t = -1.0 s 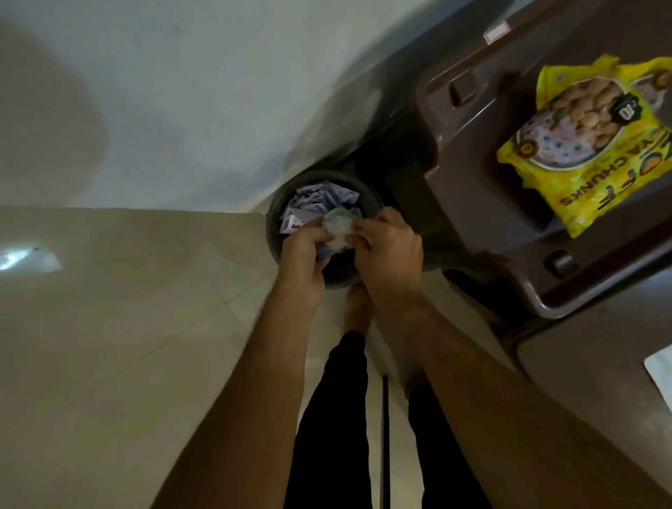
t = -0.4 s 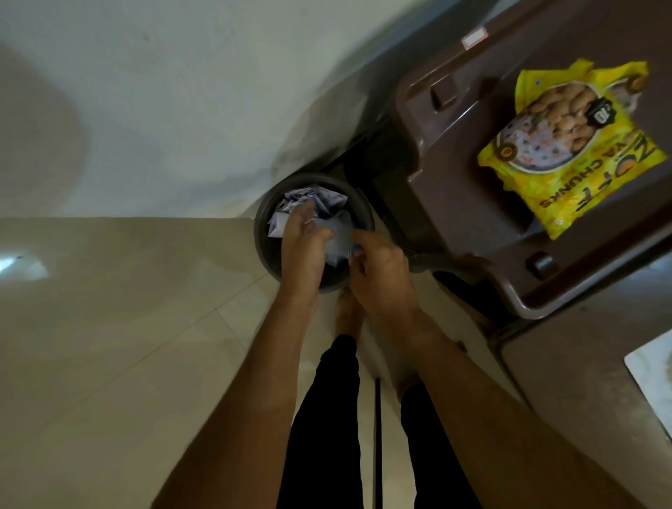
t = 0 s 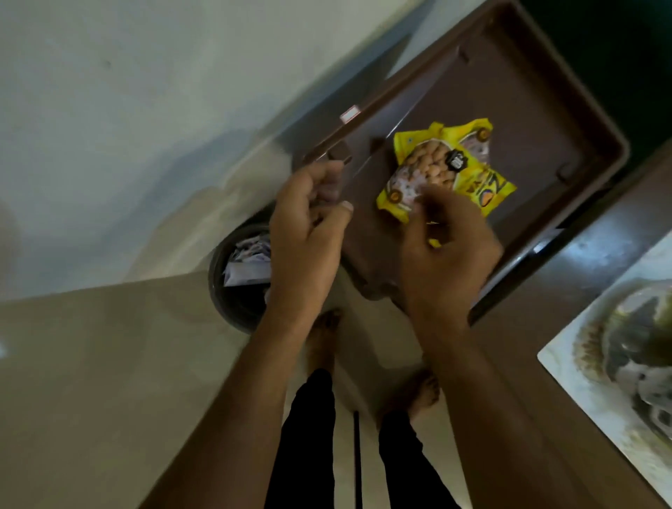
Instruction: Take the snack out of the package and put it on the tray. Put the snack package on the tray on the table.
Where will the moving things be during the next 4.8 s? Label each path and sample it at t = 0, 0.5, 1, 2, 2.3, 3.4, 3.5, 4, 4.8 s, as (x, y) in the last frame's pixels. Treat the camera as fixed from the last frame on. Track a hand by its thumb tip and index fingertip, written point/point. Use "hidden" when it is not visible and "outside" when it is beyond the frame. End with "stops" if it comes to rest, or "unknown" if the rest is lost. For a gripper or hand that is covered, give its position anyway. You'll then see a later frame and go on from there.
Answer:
yellow Zoff soya chunks packet: (444, 184) (442, 205) (447, 209) (448, 231) (448, 231) (448, 231) (448, 231) (448, 231) (450, 187)
yellow Zoff soya chunks packet: (458, 145) (458, 145) (458, 145) (446, 162) (475, 134) (481, 130) (474, 147) (538, 157) (553, 192)
left hand: (342, 208)/(339, 172) (410, 197)/(402, 168) (411, 139)/(415, 154) (406, 145)/(411, 158) (419, 96)/(430, 106) (435, 100)/(462, 113) (442, 97)/(466, 115) (408, 126)/(433, 117) (447, 174)/(437, 158)
right hand: (428, 207)/(428, 189) (464, 214)/(489, 196) (523, 191)/(496, 203) (501, 146)/(495, 146) (552, 107)/(526, 123) (535, 130)/(567, 132) (509, 154)/(581, 104) (525, 168)/(537, 157) (536, 194)/(551, 181)

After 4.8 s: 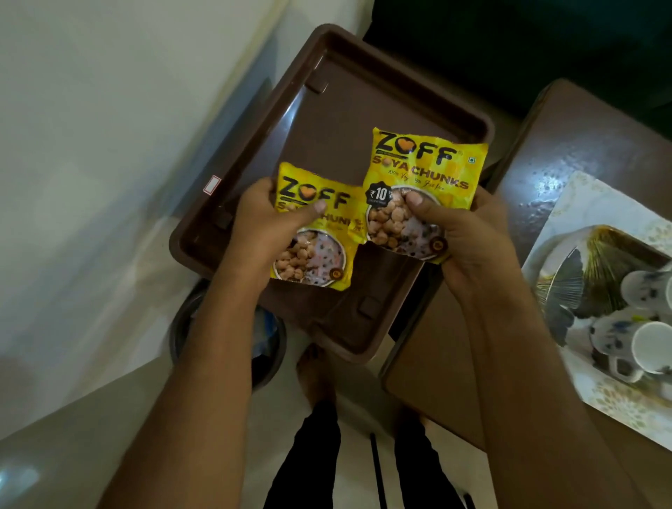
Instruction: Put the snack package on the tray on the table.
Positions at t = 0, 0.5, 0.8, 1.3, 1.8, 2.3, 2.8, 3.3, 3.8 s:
yellow Zoff soya chunks packet: (314, 228) (313, 220) (362, 223) (597, 260) outside (617, 281) (598, 287) (597, 290) (614, 296)
yellow Zoff soya chunks packet: (422, 194) (433, 217) (480, 231) outside outside outside outside outside outside
left hand: (324, 207)/(312, 194) (310, 212)/(308, 195) (355, 214)/(352, 196) (584, 250)/(556, 226) outside/(643, 250) (622, 267)/(615, 257) (612, 262)/(594, 254) (624, 272)/(598, 234) (658, 377)/(655, 323)
right hand: (407, 202)/(421, 183) (435, 215)/(438, 200) (474, 231)/(482, 214) outside outside outside outside outside outside

